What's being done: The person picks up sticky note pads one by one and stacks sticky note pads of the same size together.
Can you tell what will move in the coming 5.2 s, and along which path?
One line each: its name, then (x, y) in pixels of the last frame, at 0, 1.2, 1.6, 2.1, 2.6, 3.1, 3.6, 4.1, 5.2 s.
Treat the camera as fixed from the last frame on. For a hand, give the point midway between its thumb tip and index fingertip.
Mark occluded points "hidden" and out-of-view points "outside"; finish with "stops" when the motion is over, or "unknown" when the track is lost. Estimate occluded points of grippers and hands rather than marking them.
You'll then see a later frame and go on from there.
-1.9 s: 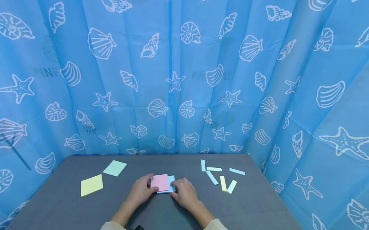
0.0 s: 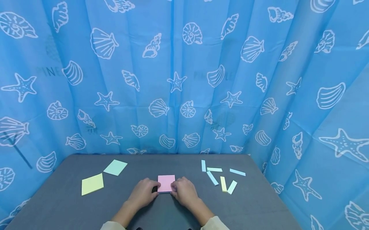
green square sticky note pad: (116, 167) (116, 167) (117, 166) (119, 168) (120, 172) (120, 173) (120, 173) (120, 171) (145, 179)
left hand: (164, 190) (130, 176) (124, 172) (123, 174) (123, 176) (122, 175) (119, 175) (119, 172) (139, 174)

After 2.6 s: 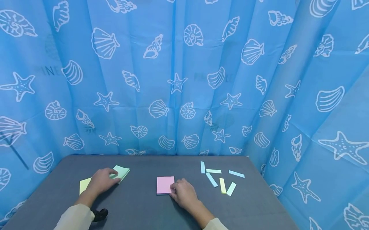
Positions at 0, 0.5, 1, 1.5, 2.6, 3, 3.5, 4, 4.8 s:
green square sticky note pad: (119, 173) (119, 174) (118, 174) (119, 172) (145, 181) (154, 185) (160, 184) (164, 184) (166, 184)
left hand: (122, 177) (121, 176) (118, 176) (117, 173) (139, 175) (149, 177) (161, 186) (165, 189) (165, 190)

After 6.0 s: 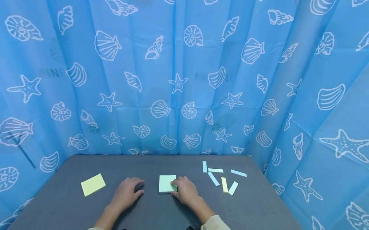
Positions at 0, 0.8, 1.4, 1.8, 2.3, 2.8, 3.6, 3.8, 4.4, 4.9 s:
yellow square sticky note pad: (93, 185) (93, 185) (94, 184) (94, 184) (95, 184) (95, 185) (96, 184) (97, 184) (107, 182) (107, 183)
left hand: (148, 187) (119, 188) (107, 184) (104, 184) (105, 183) (105, 184) (107, 183) (107, 184) (115, 186) (113, 187)

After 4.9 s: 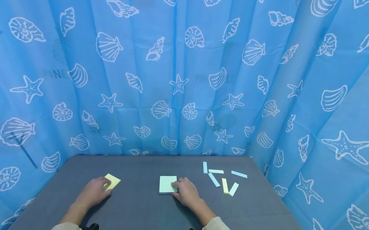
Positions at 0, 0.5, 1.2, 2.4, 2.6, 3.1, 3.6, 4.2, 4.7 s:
yellow square sticky note pad: (107, 183) (108, 184) (107, 184) (123, 179) (130, 179) (151, 181) (161, 183) (165, 183) (169, 183)
left hand: (114, 188) (113, 187) (107, 187) (116, 176) (124, 177) (145, 177) (158, 179) (167, 188) (169, 189)

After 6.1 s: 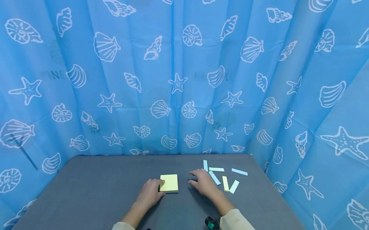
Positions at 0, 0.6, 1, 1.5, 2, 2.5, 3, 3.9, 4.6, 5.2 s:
narrow blue sticky note pad: (214, 178) (213, 177) (213, 177) (207, 180) (204, 180) (204, 180) (204, 180) (198, 183) (189, 190) (186, 193)
left hand: (169, 189) (169, 189) (169, 188) (169, 188) (169, 188) (168, 188) (168, 188) (168, 188) (166, 196) (183, 204)
right hand: (193, 177) (213, 174) (215, 176) (207, 181) (207, 182) (207, 183) (207, 182) (201, 185) (192, 192) (189, 195)

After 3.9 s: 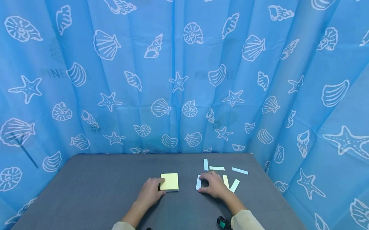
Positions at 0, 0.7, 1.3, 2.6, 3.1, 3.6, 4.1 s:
narrow blue sticky note pad: (199, 182) (190, 190) (187, 192) stops
left hand: (169, 187) (167, 195) (183, 203) (192, 201) stops
right hand: (202, 184) (193, 191) (190, 195) (188, 183) (196, 175) (208, 166) (207, 170)

